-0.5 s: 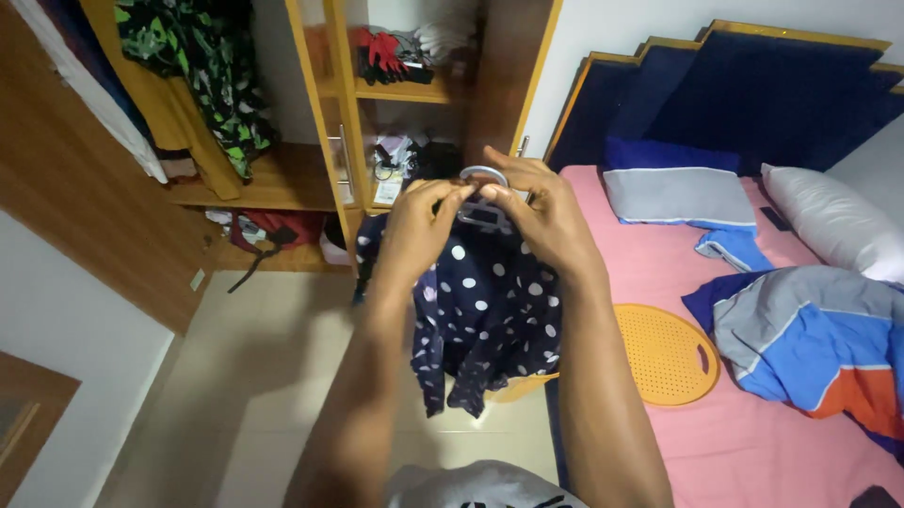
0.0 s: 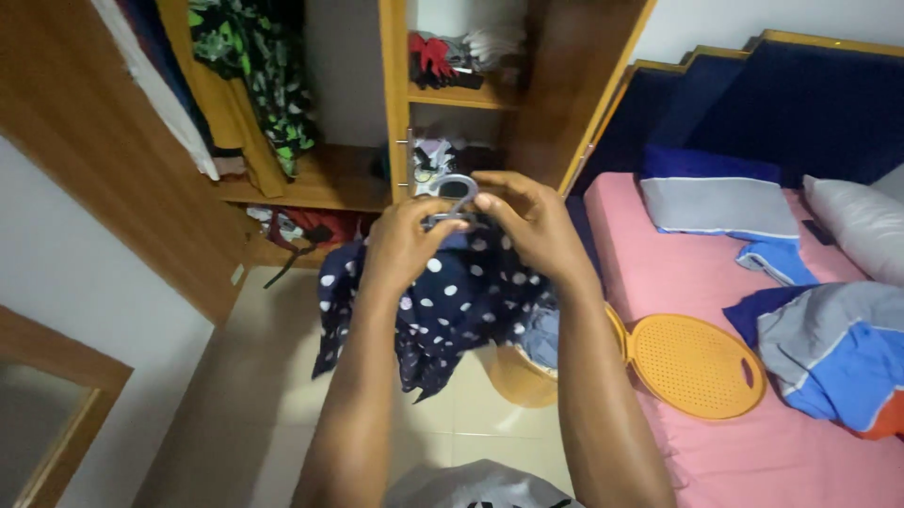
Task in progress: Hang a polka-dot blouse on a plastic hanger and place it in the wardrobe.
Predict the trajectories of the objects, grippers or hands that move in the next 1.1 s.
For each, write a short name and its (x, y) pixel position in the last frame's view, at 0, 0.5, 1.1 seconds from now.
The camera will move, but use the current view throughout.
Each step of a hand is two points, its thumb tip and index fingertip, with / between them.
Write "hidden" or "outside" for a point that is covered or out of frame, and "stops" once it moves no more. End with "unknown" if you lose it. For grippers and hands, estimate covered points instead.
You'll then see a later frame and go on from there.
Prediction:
navy polka-dot blouse: (435, 299) (316, 303) (301, 247)
gray plastic hanger: (449, 212) (311, 214) (275, 145)
left hand: (465, 225)/(456, 211) (325, 222)/(320, 209) (275, 140)/(273, 132)
right hand: (482, 204)/(477, 187) (366, 244)/(372, 238) (328, 189)/(336, 192)

